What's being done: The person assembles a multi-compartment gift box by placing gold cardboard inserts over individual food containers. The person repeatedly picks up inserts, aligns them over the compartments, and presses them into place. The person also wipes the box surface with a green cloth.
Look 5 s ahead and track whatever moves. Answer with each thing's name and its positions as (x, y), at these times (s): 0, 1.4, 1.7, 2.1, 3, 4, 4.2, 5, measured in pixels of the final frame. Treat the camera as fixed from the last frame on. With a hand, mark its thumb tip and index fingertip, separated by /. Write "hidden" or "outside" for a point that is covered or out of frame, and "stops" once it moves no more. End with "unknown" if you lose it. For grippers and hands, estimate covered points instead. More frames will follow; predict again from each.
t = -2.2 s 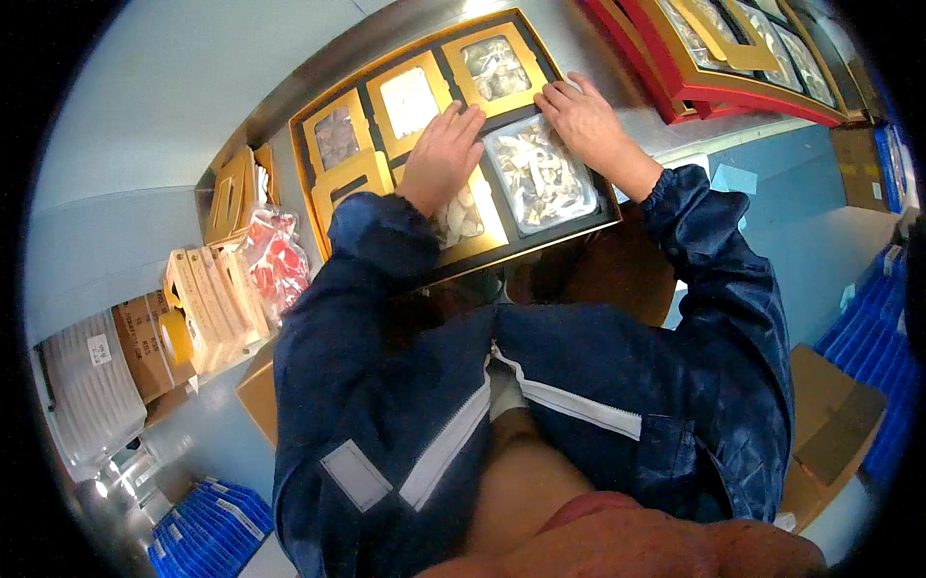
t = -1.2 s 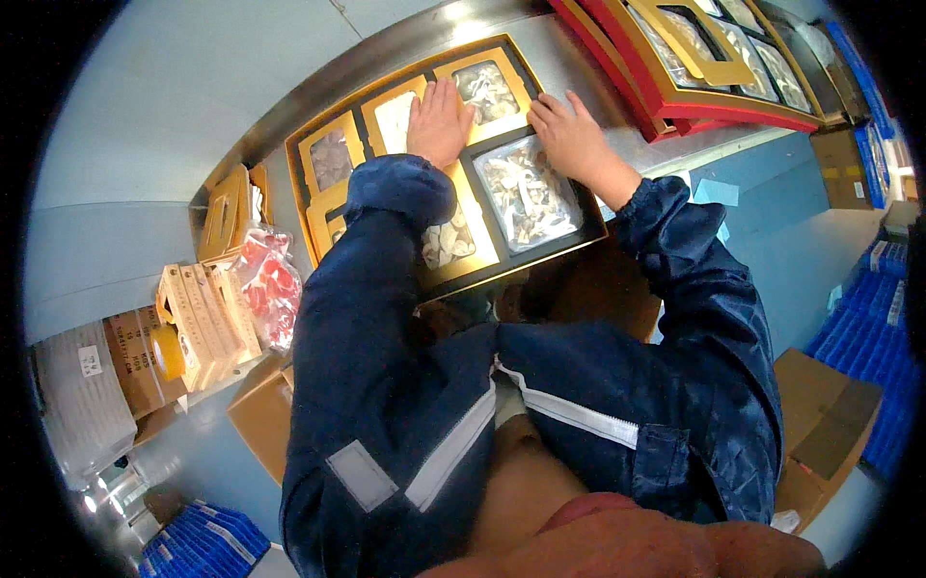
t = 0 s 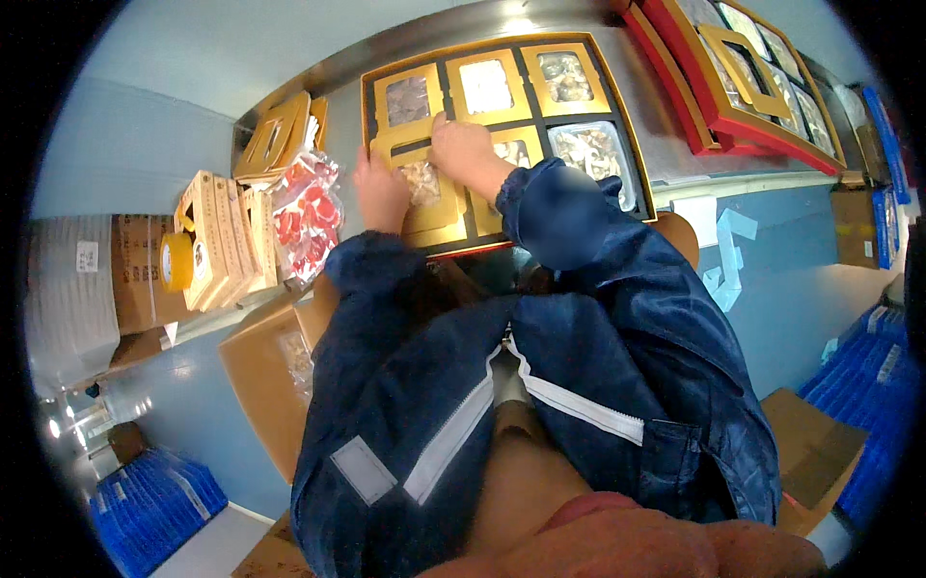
gold cardboard window insert: (417, 184) (582, 255) (608, 214) (598, 150) (594, 163) (595, 168) stops
left hand: (394, 168)/(378, 148) (538, 202)/(525, 181) (566, 162)/(554, 140) (566, 124)/(553, 124) (555, 127)/(548, 120) (538, 128)/(535, 127) (537, 146)/(531, 142) (547, 156)/(532, 135)
right hand: (434, 149)/(448, 131) (590, 205)/(594, 174) (604, 160)/(613, 143) (597, 122)/(605, 113) (601, 126)/(599, 123) (601, 133)/(600, 135) (587, 131)/(585, 132) (587, 148)/(588, 146)

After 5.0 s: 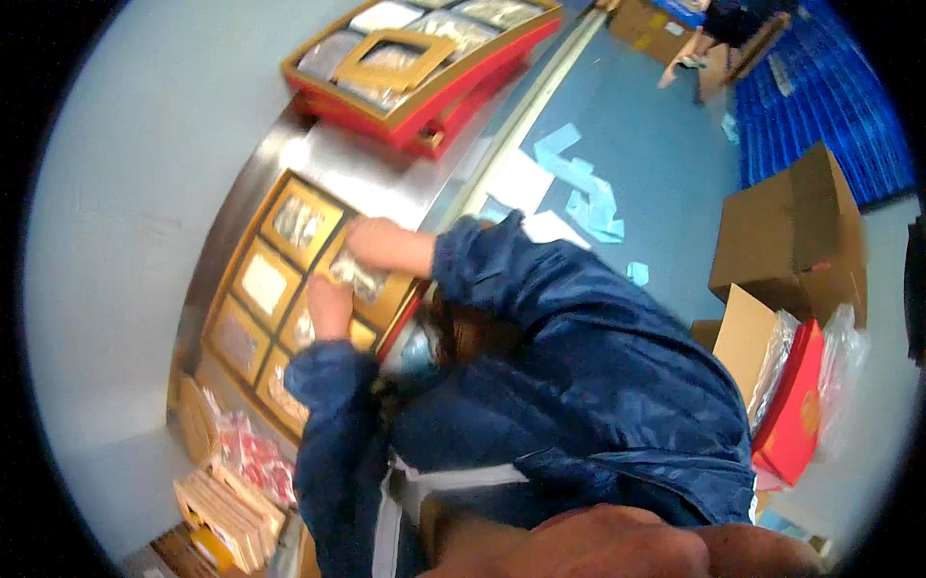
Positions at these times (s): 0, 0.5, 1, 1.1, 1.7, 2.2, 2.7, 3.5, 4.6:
left hand: (346, 285)/(325, 279) (357, 278)/(331, 275) (350, 285)/(333, 275) (350, 280)/(330, 272) (381, 310)/(356, 284) (389, 313)/(374, 296) (387, 311)/(373, 295) (384, 317)/(381, 302) (380, 311)/(378, 300)
right hand: (363, 251)/(364, 247) (413, 274)/(383, 249) (426, 274)/(396, 257) (424, 276)/(387, 254) (424, 270)/(401, 262) (419, 264)/(402, 258) (409, 261)/(400, 257) (414, 260)/(411, 259) (400, 248)/(399, 237)

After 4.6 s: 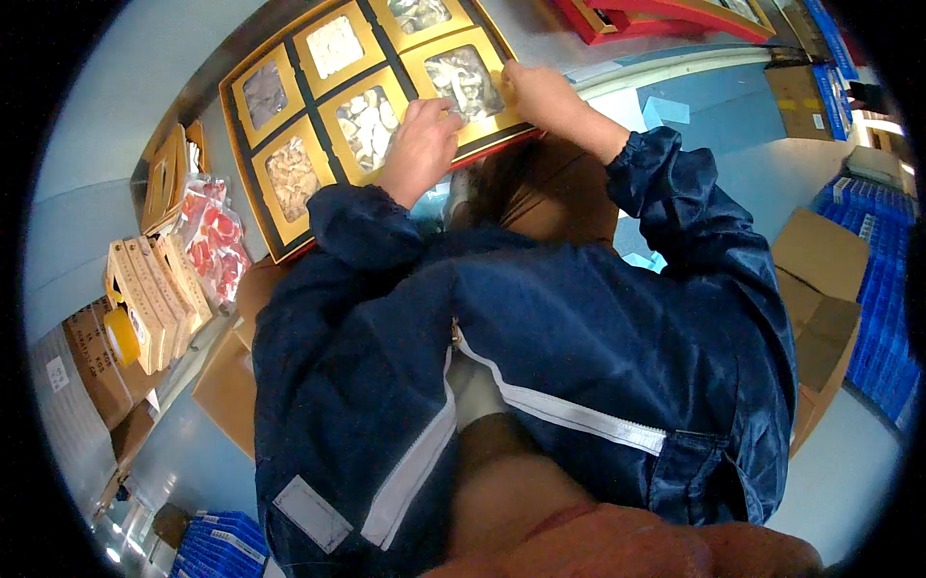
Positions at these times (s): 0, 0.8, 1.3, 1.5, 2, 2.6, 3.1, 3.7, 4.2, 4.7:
gold cardboard window insert: (463, 85) (443, 85) (458, 75) (464, 70) (477, 66) (474, 71) (469, 77) (504, 89) (506, 74) (447, 52)
left hand: (453, 134)/(458, 123) (454, 141)/(462, 125) (422, 60)/(421, 49) (419, 54)/(420, 55) (408, 60)/(413, 56) (436, 90)/(416, 60) (438, 91)/(410, 60) (464, 53)/(473, 36) (452, 83)/(441, 47) (437, 104)/(405, 65)
right hand: (509, 90)/(514, 80) (495, 53)/(495, 48) (481, 43)/(480, 36) (479, 37)/(476, 34) (469, 39)/(468, 40) (476, 65)/(472, 42) (483, 62)/(481, 52) (466, 69)/(470, 66) (468, 94)/(476, 69) (493, 87)/(513, 43)

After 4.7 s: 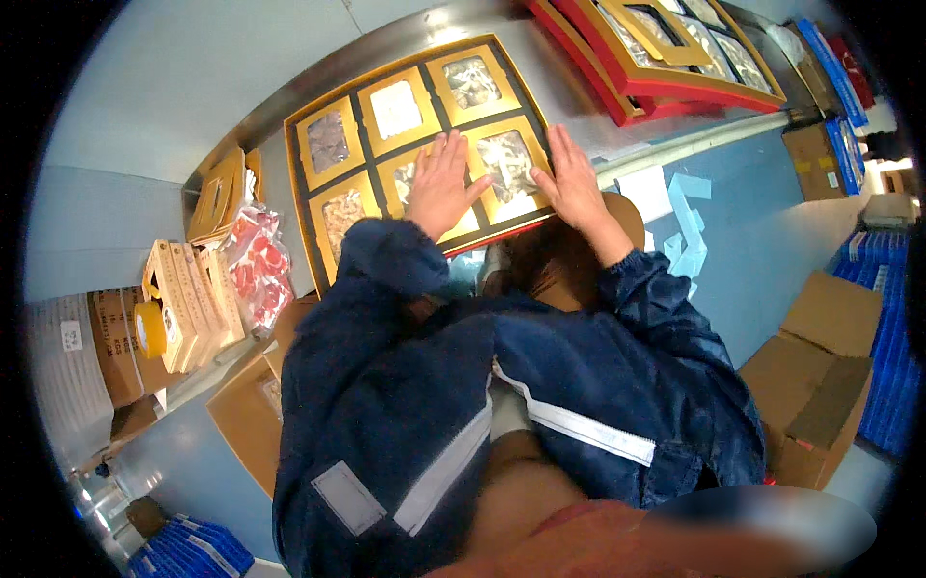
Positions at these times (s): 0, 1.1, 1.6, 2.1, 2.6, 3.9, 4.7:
gift box with gold-framed compartments: (409, 146) (366, 134) (368, 126) (368, 126) (368, 126) hidden hidden
red gift box with six clear food containers: (680, 40) (680, 40) (680, 40) (644, 74) (562, 84) (440, 134) (425, 121)
left hand: (487, 178)/(462, 138) (319, 202)/(294, 183) (617, 54)/(610, 62) (536, 124)/(545, 113) (403, 172)/(407, 150) unknown
right hand: (537, 168)/(557, 127) (628, 357)/(617, 322) (709, 154)/(709, 113) (772, 175)/(751, 163) (760, 158)/(734, 148) (591, 99)/(565, 116) (548, 70)/(570, 40)

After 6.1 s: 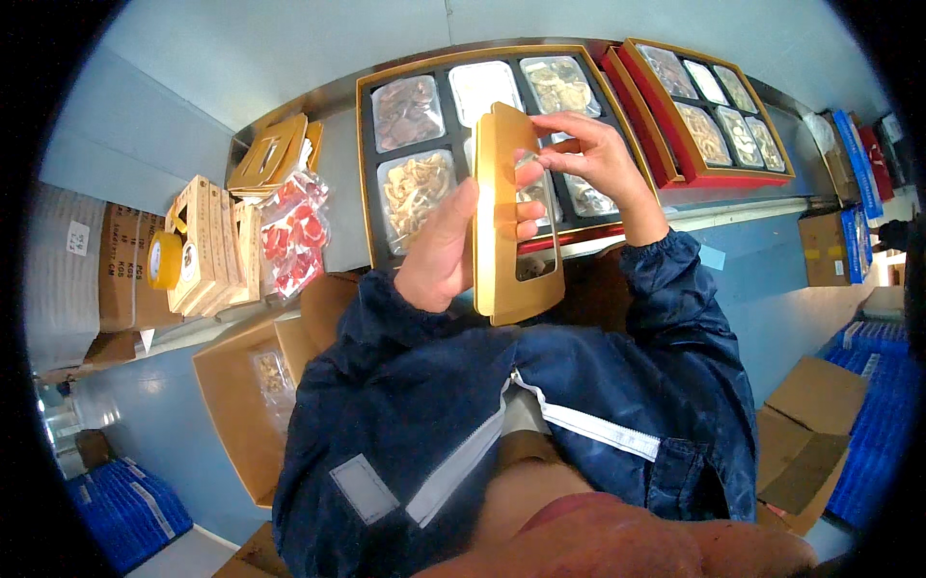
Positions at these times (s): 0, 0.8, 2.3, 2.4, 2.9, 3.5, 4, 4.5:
gold cardboard window insert: (527, 212) (551, 209) (559, 234) (557, 236) (552, 241) (538, 259) stops
gold cardboard window insert: (495, 210) (532, 199) (575, 164) (573, 164) (572, 165) (564, 167) (559, 162) (559, 160)
left hand: (468, 173)/(514, 156) (493, 170)/(507, 155) (526, 190)/(515, 154) (525, 192)/(515, 157) (523, 198)/(515, 163) (515, 216)/(513, 187) (509, 211)/(505, 184) (510, 210)/(505, 185)
right hand: (542, 159)/(531, 121) (572, 158)/(565, 117) (586, 199)/(612, 176) (585, 200)/(610, 180) (578, 205)/(601, 188) (560, 222)/(584, 206) (561, 216)/(573, 203) (561, 214)/(570, 196)

